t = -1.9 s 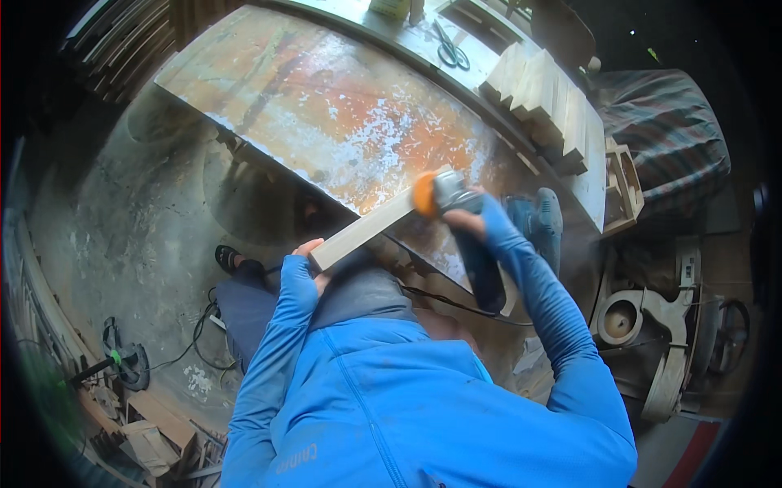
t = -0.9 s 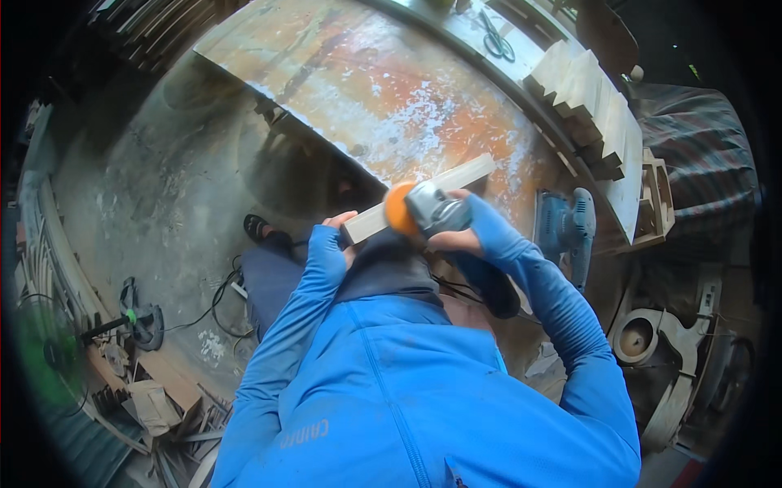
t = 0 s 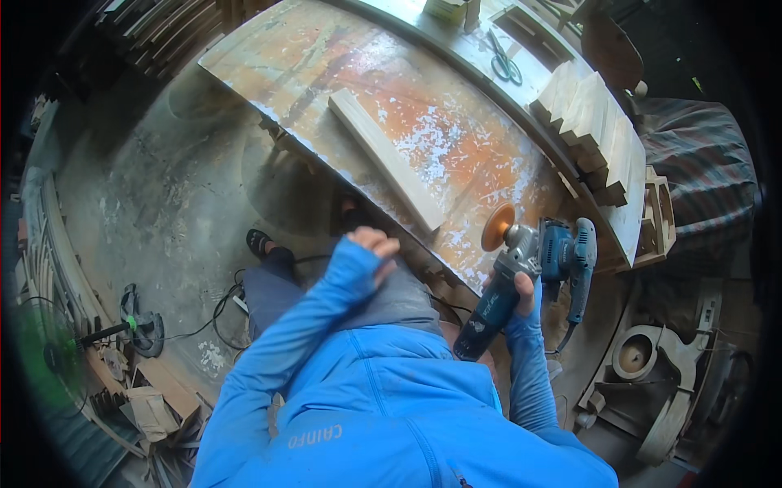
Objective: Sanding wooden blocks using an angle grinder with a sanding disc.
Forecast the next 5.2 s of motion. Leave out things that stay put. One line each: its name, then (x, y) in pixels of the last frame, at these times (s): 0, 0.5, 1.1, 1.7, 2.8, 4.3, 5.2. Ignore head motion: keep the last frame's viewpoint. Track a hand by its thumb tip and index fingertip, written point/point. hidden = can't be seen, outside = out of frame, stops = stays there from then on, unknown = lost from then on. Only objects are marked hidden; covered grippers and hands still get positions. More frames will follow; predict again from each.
pale wooden block: (387, 159) (396, 181) (428, 218) (431, 223) (433, 227) (402, 234) (404, 243)
angle grinder with orange sanding disc: (499, 293) (494, 291) (469, 279) (446, 278) (517, 274) (509, 270) (499, 264)
left hand: (391, 266)/(396, 244) (361, 148)/(366, 136) (363, 246)/(362, 223) (373, 262)/(369, 236) (368, 263)/(366, 240) (331, 273)/(326, 250) (338, 282)/(350, 287)
right hand: (522, 276)/(502, 261) (507, 288)/(499, 265) (455, 272)/(471, 235) (403, 285)/(419, 234) (503, 248)/(515, 228) (529, 234)/(513, 234) (528, 261)/(500, 238)

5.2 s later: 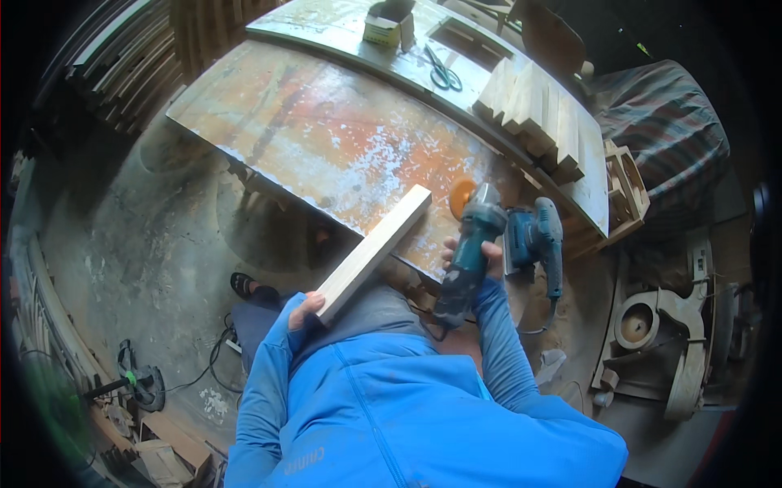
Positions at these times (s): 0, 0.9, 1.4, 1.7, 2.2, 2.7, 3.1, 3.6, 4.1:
pale wooden block: (373, 251) (305, 190) (331, 153) (325, 148) (332, 142) (332, 131) (335, 131) (340, 130) (334, 135)
angle grinder with orange sanding disc: (469, 256) (437, 216) (442, 224) (430, 222) stops
left hand: (319, 299)/(331, 303) (288, 255)/(283, 244) (283, 205)/(283, 178) (288, 184)/(289, 165) (310, 170)/(298, 162) (317, 165)/(311, 155) (322, 160)/(315, 152) (323, 156)/(311, 152) (276, 144)/(268, 144)
right hand: (490, 243)/(461, 229) (431, 248)/(459, 220) (432, 249)/(456, 226) (421, 246)/(441, 229) (422, 254)/(438, 254) (418, 280)/(422, 283) (294, 312)/(308, 324) (200, 321)/(192, 316) (256, 378)/(261, 381)

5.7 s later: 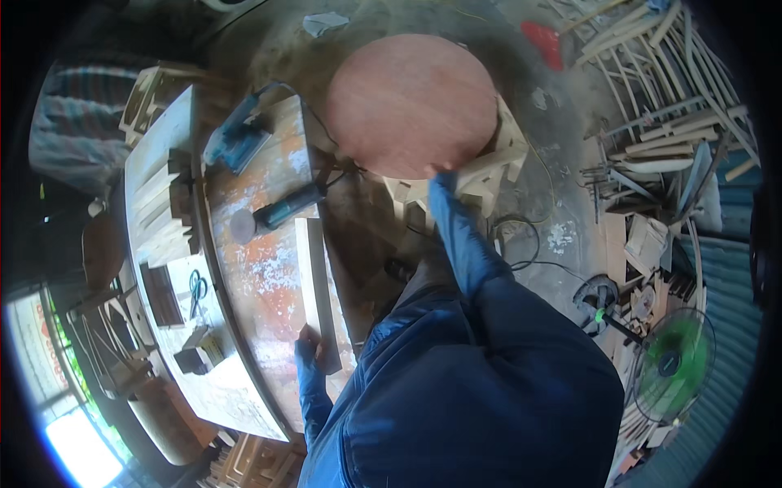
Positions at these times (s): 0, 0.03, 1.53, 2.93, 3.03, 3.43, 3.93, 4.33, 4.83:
pale wooden block: (315, 293) (332, 271) (381, 213) (506, 95) (501, 99) (505, 96) (506, 95) (505, 96) (513, 92)
round reddish plywood board: (411, 106) (454, 92) (436, 125) (418, 133) stops
left hand: (331, 329)/(318, 313) (335, 322)/(322, 306) (429, 248)/(424, 224) (430, 378)/(424, 383) (430, 384)/(425, 388) (431, 392)/(427, 397) (441, 410)/(438, 416) (445, 418)/(443, 424) (450, 411)/(449, 418)
right hand: (449, 160)/(469, 154) (447, 161)/(467, 152) (486, 208)/(475, 176) (508, 121)/(512, 107) (504, 125)/(507, 110) (507, 120)/(511, 107) (508, 119)/(515, 105) (507, 119)/(514, 106) (516, 102)/(514, 103)

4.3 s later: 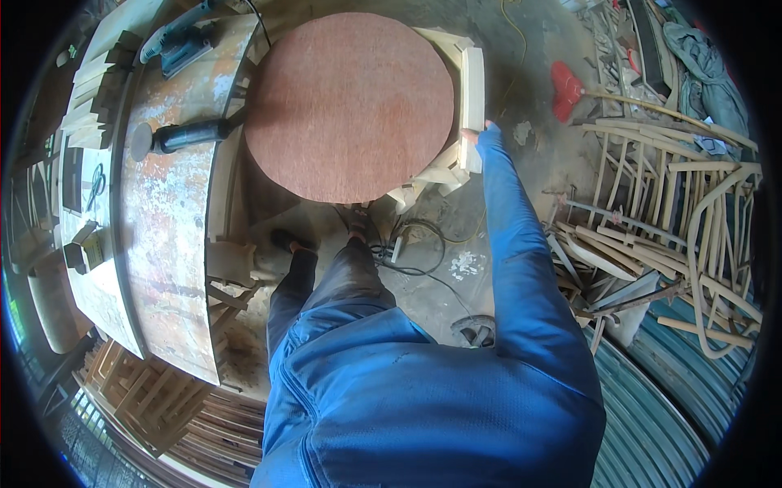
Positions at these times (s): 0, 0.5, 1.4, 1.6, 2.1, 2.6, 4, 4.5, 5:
pale wooden block: (472, 107) (480, 109) (427, 162) (442, 136) (322, 175) (140, 145) (78, 118) stops
left hand: (276, 393)/(274, 397) (282, 389)/(281, 394) (273, 397)/(279, 403) (275, 377)/(281, 383) (265, 346)/(274, 350) (198, 301)/(190, 302) (236, 298)/(221, 321) stops
right hand: (458, 131)/(476, 121) (476, 120)/(475, 120) (416, 170)/(403, 171) (420, 156)/(420, 152) (336, 188)/(338, 189) (186, 176)/(196, 161) (105, 112)/(93, 108) (99, 162)/(99, 163) (106, 135)/(99, 135)

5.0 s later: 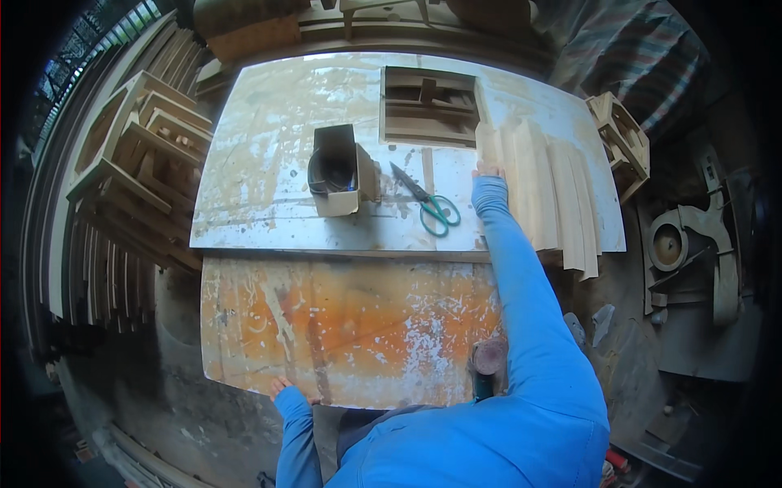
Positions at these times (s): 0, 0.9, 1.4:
pale wooden block: (533, 181) (501, 163) (507, 175)
left hand: (316, 401)/(278, 377) (313, 397)/(274, 374) (317, 385)/(291, 372)
right hand: (473, 186)/(474, 171) (493, 200)/(506, 174) (480, 196)/(485, 172)

